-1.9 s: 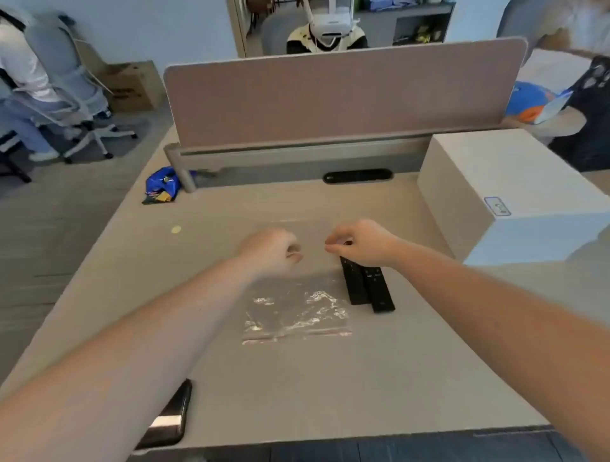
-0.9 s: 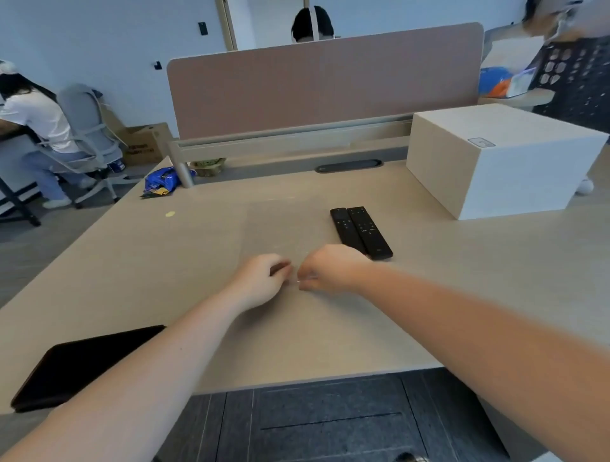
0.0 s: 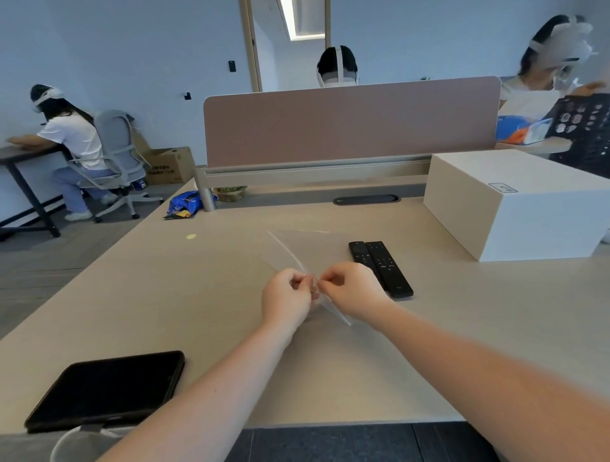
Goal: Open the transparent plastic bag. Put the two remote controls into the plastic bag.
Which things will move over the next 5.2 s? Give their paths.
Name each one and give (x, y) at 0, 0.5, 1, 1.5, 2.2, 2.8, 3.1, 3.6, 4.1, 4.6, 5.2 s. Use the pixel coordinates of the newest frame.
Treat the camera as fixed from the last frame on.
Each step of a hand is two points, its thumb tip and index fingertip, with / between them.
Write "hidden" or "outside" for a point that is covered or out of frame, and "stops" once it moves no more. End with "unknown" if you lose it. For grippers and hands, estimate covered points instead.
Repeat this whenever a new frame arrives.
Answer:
transparent zip plastic bag: (307, 270) (316, 271) (316, 270) (320, 262) (313, 263) (318, 273) (329, 261) (334, 261) (334, 263) (335, 262) (339, 269)
slim black remote control: (361, 255) (361, 255) (361, 255) (361, 255) (364, 261) (338, 251) (353, 293) (315, 264) (309, 256) (315, 257) (315, 257)
long black remote control: (390, 270) (390, 270) (390, 270) (390, 270) (390, 270) (390, 270) (390, 270) (390, 270) (390, 270) (390, 270) (401, 263)
left hand: (308, 277)/(313, 288) (287, 309)/(293, 319) (306, 259)/(304, 258) (286, 270)/(287, 276) (285, 283)/(287, 285) (295, 271)/(296, 276) (302, 265)/(306, 269) (309, 272)/(312, 278) (309, 276)/(312, 284) (313, 275)/(315, 280) (316, 276)/(318, 279)
right hand: (320, 278)/(318, 281) (365, 243)/(359, 247) (332, 249)/(325, 246) (371, 261)/(372, 263) (377, 275)/(375, 269) (358, 259)/(351, 251) (370, 301)/(367, 296) (317, 274)/(323, 276) (321, 283)/(320, 289) (334, 273)/(336, 289) (414, 275)/(414, 275)

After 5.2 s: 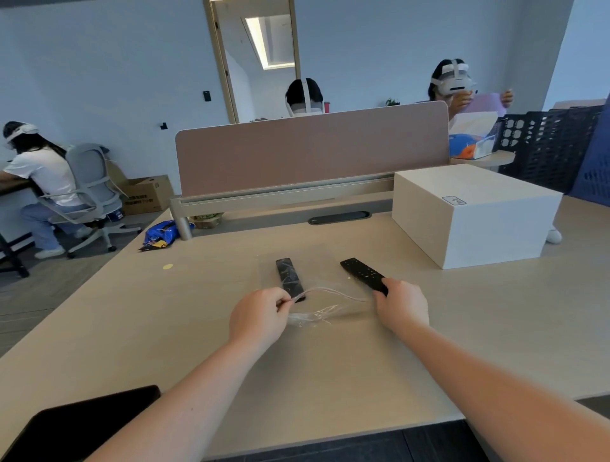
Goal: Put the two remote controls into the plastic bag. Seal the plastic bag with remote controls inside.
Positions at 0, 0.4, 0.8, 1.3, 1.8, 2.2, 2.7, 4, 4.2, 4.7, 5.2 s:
transparent zip plastic bag: (313, 288) (316, 287) (314, 286) (307, 276) (299, 276) (300, 273) (303, 283) stops
long black remote control: (370, 277) (352, 274) (348, 309) (314, 283) (308, 276) (304, 271) stops
left hand: (289, 296)/(291, 299) (296, 279)/(293, 288) (296, 278)/(296, 288) (290, 283)/(290, 292) (288, 284)/(286, 294) (285, 287)/(284, 298) (281, 328)/(283, 307) (269, 313)/(269, 321) (270, 315)/(269, 321) (272, 314)/(272, 320) (272, 315)/(272, 325)
right hand: (382, 288)/(384, 288) (365, 282)/(360, 270) (358, 312)/(356, 315) (316, 301)/(324, 296) (331, 299)/(328, 298) (333, 298)/(324, 297) (359, 288)/(353, 291) (294, 316)/(288, 307) (302, 308)/(298, 314) (303, 314)/(298, 321) (293, 316)/(295, 324)

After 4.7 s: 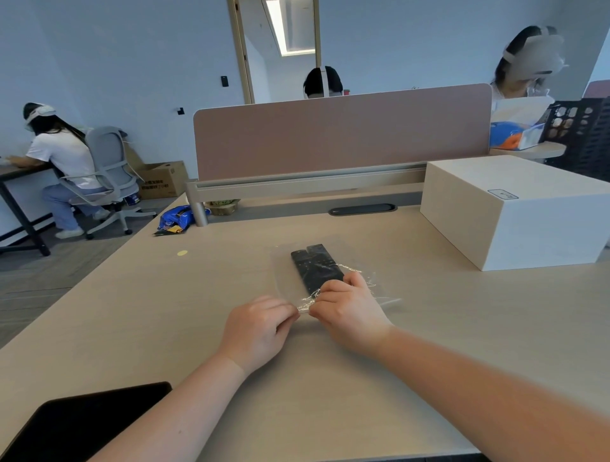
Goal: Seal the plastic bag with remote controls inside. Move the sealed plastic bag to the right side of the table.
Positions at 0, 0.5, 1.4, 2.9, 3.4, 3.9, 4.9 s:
transparent zip plastic bag: (326, 276) (326, 277) (326, 279) (330, 286) (328, 288) (328, 289) (398, 242)
slim black remote control: (306, 271) (306, 271) (306, 271) (306, 271) (306, 271) (306, 271) (386, 234)
long black remote control: (327, 265) (327, 265) (327, 265) (327, 265) (327, 265) (327, 265) (402, 232)
left hand: (294, 312)/(293, 317) (294, 312)/(293, 323) (297, 318)/(295, 328) (296, 334)/(288, 341) (279, 300)/(263, 322) (265, 271)/(264, 280) (327, 245)/(322, 257)
right hand: (327, 312)/(322, 320) (317, 314)/(318, 323) (312, 318)/(313, 326) (429, 324)/(412, 317) (392, 270)/(386, 271) (349, 253)/(360, 260) (429, 218)/(431, 220)

